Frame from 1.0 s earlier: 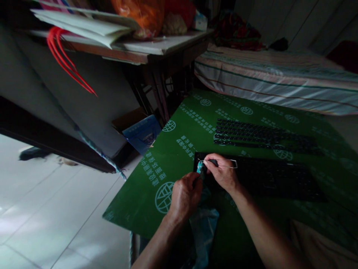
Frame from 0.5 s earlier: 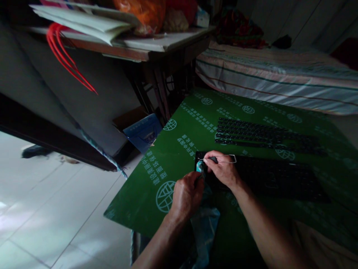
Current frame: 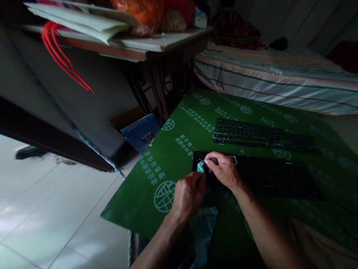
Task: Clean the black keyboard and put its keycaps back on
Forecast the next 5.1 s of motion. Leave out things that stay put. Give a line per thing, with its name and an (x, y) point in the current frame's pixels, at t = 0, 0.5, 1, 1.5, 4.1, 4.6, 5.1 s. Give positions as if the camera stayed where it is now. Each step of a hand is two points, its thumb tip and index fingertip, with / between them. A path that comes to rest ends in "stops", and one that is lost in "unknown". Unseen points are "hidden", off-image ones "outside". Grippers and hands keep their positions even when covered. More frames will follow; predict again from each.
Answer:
teal cleaning cloth: (203, 213) (203, 215) (200, 214) (200, 216) hidden (202, 211) (205, 221)
wire keycap puller with dark handle: (216, 161) (216, 166) (212, 164) (211, 171) (217, 169) (218, 168) (219, 176)
left hand: (200, 180)/(204, 183) (196, 187)/(200, 190) (191, 184)/(193, 185) (191, 193)/(194, 195) unknown
right hand: (206, 160)/(205, 162) (207, 166)/(205, 169) (201, 164)/(200, 166) (201, 172)/(200, 175) (207, 172)/(207, 172) (207, 171)/(206, 172) (209, 178)/(207, 178)

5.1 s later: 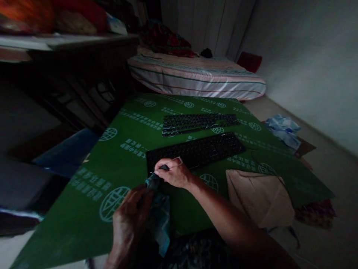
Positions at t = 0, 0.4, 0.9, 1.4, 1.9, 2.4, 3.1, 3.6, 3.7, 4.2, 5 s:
teal cleaning cloth: (159, 211) (159, 218) (159, 220) (158, 220) (158, 217) (160, 217) (165, 219) (164, 221) (163, 221) (164, 221) (166, 223)
wire keycap puller with dark handle: (166, 167) (168, 171) (166, 174) (165, 173) (164, 173) (166, 173) (172, 171) (173, 171) (171, 172) (172, 172) (174, 173)
left hand: (151, 193)/(150, 191) (149, 200)/(154, 194) (148, 203)/(156, 196) (148, 202)/(155, 196) (149, 201)/(154, 195) (153, 202)/(158, 198) (157, 200)/(163, 195) (156, 201)/(164, 197) (155, 201)/(163, 196) (156, 201)/(163, 197) (155, 197)/(159, 201)
right hand: (156, 171)/(154, 173) (158, 175)/(157, 178) (155, 178)/(154, 180) (154, 178)/(154, 181) (153, 177)/(153, 181) (156, 178)/(155, 181) (160, 175)/(161, 178) stops

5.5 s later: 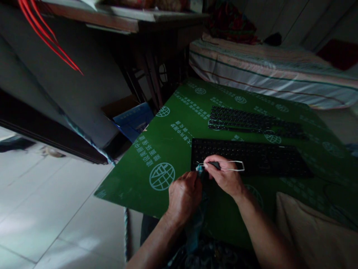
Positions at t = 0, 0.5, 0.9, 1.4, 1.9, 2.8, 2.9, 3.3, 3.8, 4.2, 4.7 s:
teal cleaning cloth: (201, 209) (198, 207) (195, 210) (202, 212) (203, 211) (202, 205) (203, 202) (207, 204) (208, 205) (212, 204) (209, 203)
wire keycap puller with dark handle: (218, 164) (214, 162) (208, 165) (215, 167) (218, 165) (218, 165) (219, 164) (220, 166) (222, 167) (227, 164) (225, 163)
left hand: (195, 179)/(198, 186) (191, 177)/(193, 185) (190, 182)/(191, 189) (196, 183)/(198, 189) (197, 182)/(200, 189) (198, 179)/(199, 186) (198, 178)/(199, 185) (202, 180)/(203, 187) (203, 181)/(204, 188) (207, 179)/(208, 186) (205, 176)/(206, 183)
right hand: (206, 165)/(204, 167) (202, 163)/(200, 164) (198, 166)/(195, 169) (203, 167)/(202, 170) (206, 166)/(204, 169) (207, 164)/(204, 168) (207, 164)/(204, 167) (210, 166)/(207, 169) (210, 167)/(207, 169) (215, 164)/(213, 167) (214, 162)/(212, 165)

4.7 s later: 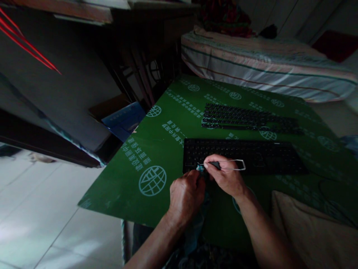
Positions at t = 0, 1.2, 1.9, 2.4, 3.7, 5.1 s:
teal cleaning cloth: (202, 208) (206, 210) (210, 211) (203, 208) (200, 212) (213, 211)
wire keycap puller with dark handle: (218, 164) (221, 169) (226, 168) (219, 165) (222, 170) (227, 166)
left hand: (198, 179)/(198, 186) (200, 184)/(202, 192) (206, 184)/(207, 190) (200, 177)/(200, 184) (197, 183)/(196, 192) (209, 182)/(209, 186)
right hand: (206, 164)/(204, 167) (209, 168)/(207, 173) (213, 168)/(211, 171) (208, 165)/(205, 168) (210, 170)/(207, 173) (216, 167)/(214, 170)

